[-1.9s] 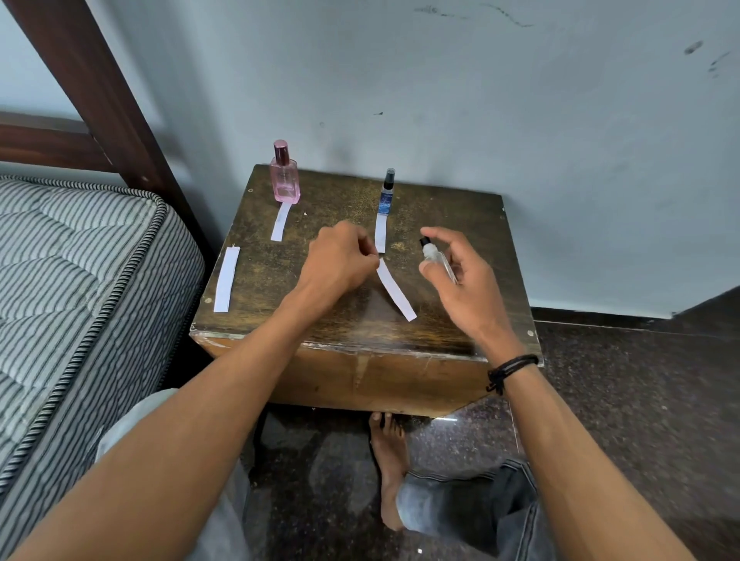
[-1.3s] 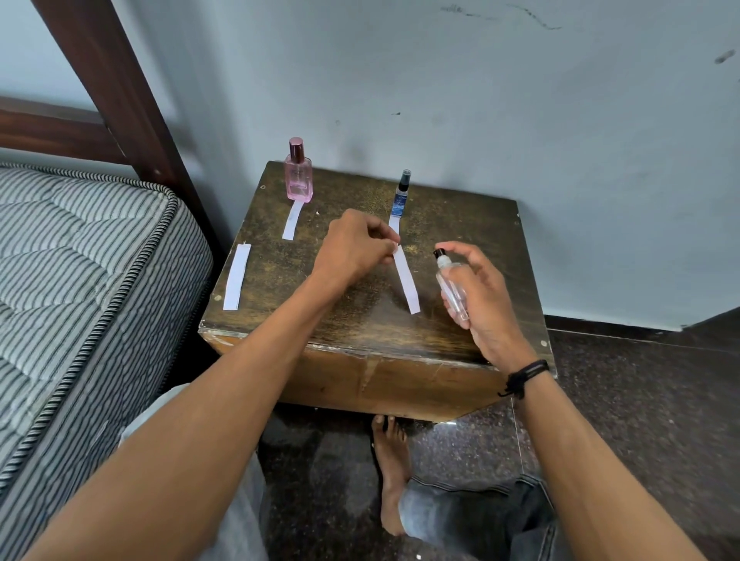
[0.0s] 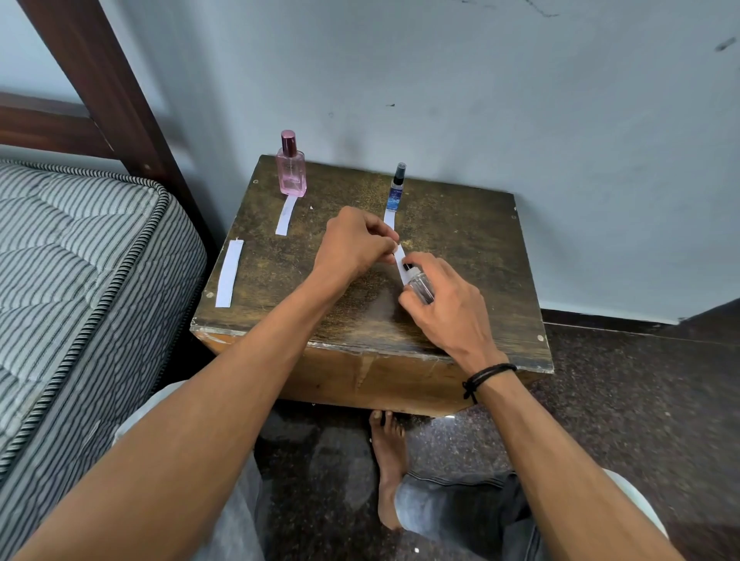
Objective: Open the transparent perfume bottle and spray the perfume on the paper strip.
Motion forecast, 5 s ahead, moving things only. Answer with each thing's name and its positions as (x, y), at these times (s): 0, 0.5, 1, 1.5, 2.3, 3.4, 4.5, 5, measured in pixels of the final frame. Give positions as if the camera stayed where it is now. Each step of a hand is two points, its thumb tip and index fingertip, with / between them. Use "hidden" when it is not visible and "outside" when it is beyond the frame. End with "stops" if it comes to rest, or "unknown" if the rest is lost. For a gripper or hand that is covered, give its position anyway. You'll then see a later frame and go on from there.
left hand: (389, 248)/(392, 245) (385, 247)/(389, 243) (379, 239)/(381, 235) (377, 237)/(379, 232) (380, 240)/(382, 236) (374, 234)/(376, 231) (372, 231)/(377, 229) (379, 237)/(383, 232)
right hand: (407, 289)/(406, 259) (415, 280)/(421, 247) (403, 296)/(406, 270) (411, 280)/(408, 242) (402, 289)/(399, 263) (407, 303)/(401, 277) (413, 291)/(407, 266) (406, 280)/(401, 249)

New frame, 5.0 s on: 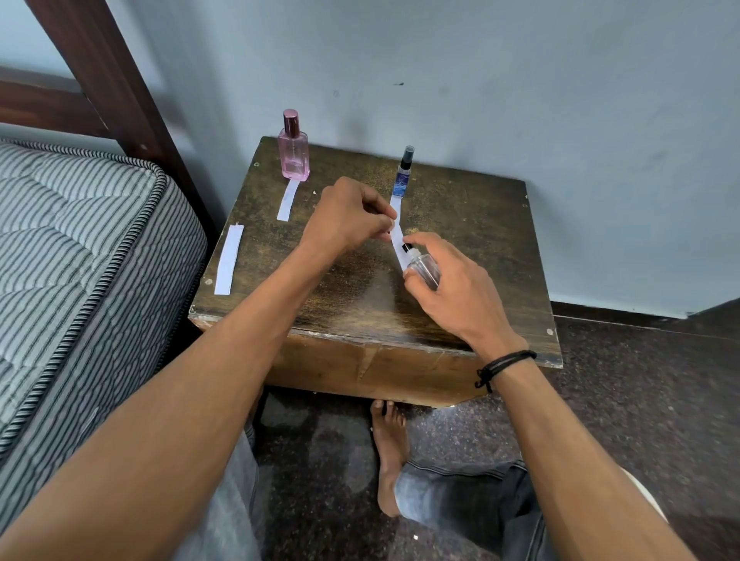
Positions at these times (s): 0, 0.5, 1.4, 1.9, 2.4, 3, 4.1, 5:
clear glass perfume bottle: (423, 266) (423, 267) (419, 273) (432, 279) (417, 284) (446, 254) (434, 244) (433, 242)
white paper strip: (401, 254) (404, 254) (398, 253) (393, 260) (393, 259) (392, 258) (392, 270) (397, 278)
left hand: (385, 224)/(389, 219) (392, 232)/(395, 227) (387, 226)/(389, 220) (377, 222)/(384, 218) (380, 223)/(386, 218) (378, 219)/(383, 214) (391, 237)/(395, 227) (354, 244)/(360, 223)
right hand: (412, 270)/(408, 237) (409, 272)/(407, 242) (405, 279)/(400, 248) (415, 284)/(411, 257) (403, 289)/(396, 259) (432, 245)/(455, 202) (426, 255)/(436, 213) (412, 260)/(438, 218)

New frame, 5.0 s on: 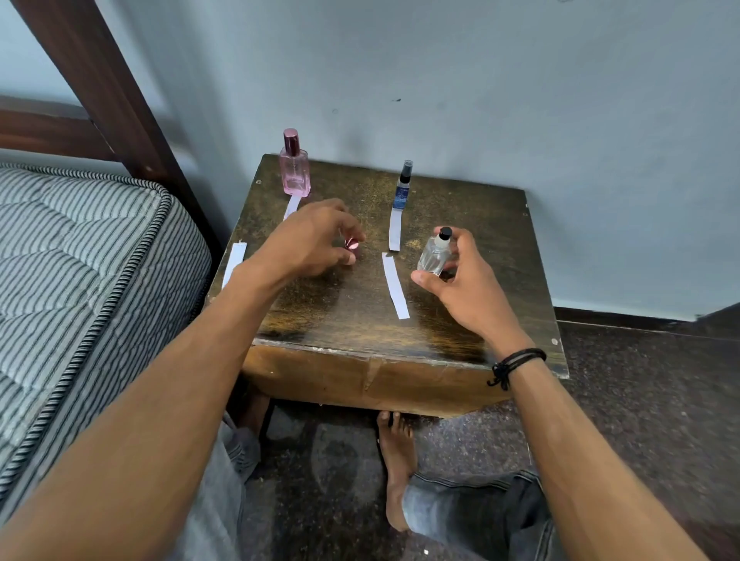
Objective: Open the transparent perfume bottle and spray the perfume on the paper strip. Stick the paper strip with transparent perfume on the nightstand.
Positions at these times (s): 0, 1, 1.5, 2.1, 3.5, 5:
clear glass perfume bottle: (435, 254) (435, 254) (436, 257) (440, 258) (340, 231) (341, 235)
metallic pink bottle cap: (351, 243) (441, 225) (445, 235) (448, 237) (341, 205) (341, 208)
left hand: (356, 259)/(362, 237) (437, 230)/(453, 198) (442, 239)/(463, 213) (443, 240)/(460, 213) (343, 231)/(343, 179) (352, 295)/(369, 269)
right hand: (414, 273)/(439, 231) (414, 265)/(427, 251) (414, 266)/(427, 238) (418, 267)/(429, 240) (386, 253)/(379, 246) (408, 235)/(405, 236)

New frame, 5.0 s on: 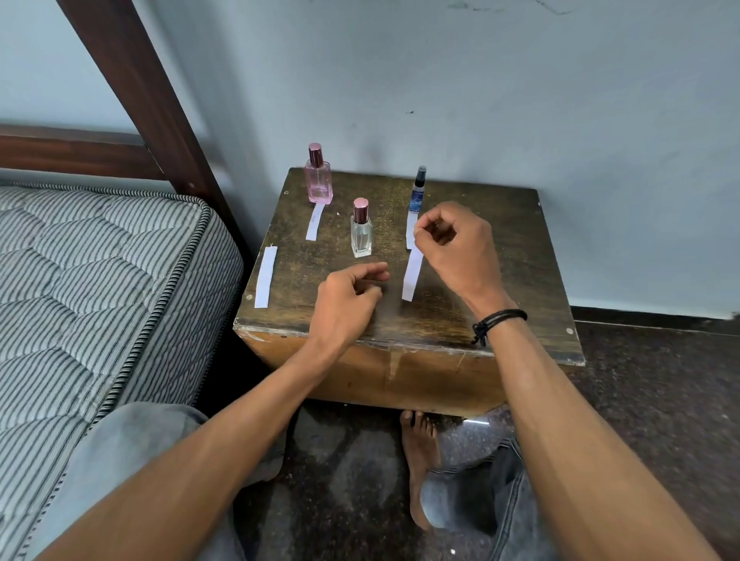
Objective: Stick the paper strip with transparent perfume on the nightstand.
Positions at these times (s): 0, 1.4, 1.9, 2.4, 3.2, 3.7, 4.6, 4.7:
white paper strip: (413, 271) (485, 268) (515, 279) (513, 266) (512, 248) stops
left hand: (373, 290)/(388, 265) (446, 284)/(455, 234) (461, 263)/(484, 244) (476, 278)/(496, 269) (500, 277)/(509, 257) (505, 279)/(514, 258) (504, 281)/(516, 256) (495, 278)/(510, 259)
right hand: (423, 232)/(420, 233) (497, 232)/(497, 232) (522, 246)/(521, 246) (516, 234)/(513, 233) (512, 219)/(509, 221) (514, 216)/(510, 218) (537, 216)/(523, 202) (535, 213)/(523, 201)

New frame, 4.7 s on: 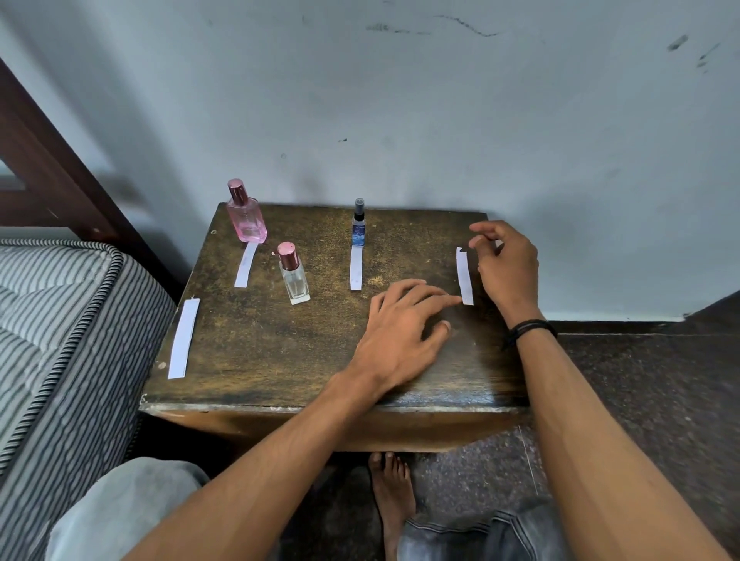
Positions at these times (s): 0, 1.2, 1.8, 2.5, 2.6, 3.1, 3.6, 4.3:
clear glass perfume bottle: (295, 281) (307, 275) (452, 231) (468, 235) stops
metallic pink bottle cap: (289, 256) (303, 246) (458, 204) (475, 210) stops
left hand: (445, 320)/(460, 296) (301, 305)/(290, 263) (446, 289)/(444, 226) (461, 289)/(463, 227) (462, 289)/(462, 228) (457, 287)/(447, 229) (383, 355)/(401, 297) (195, 379)/(208, 368)
right hand: (484, 241)/(470, 230) (310, 284)/(312, 258) (450, 242)/(455, 216) (469, 244)/(472, 216) (469, 243)/(473, 216) (473, 254)/(500, 213) (521, 261)/(522, 232) (362, 340)/(335, 338)

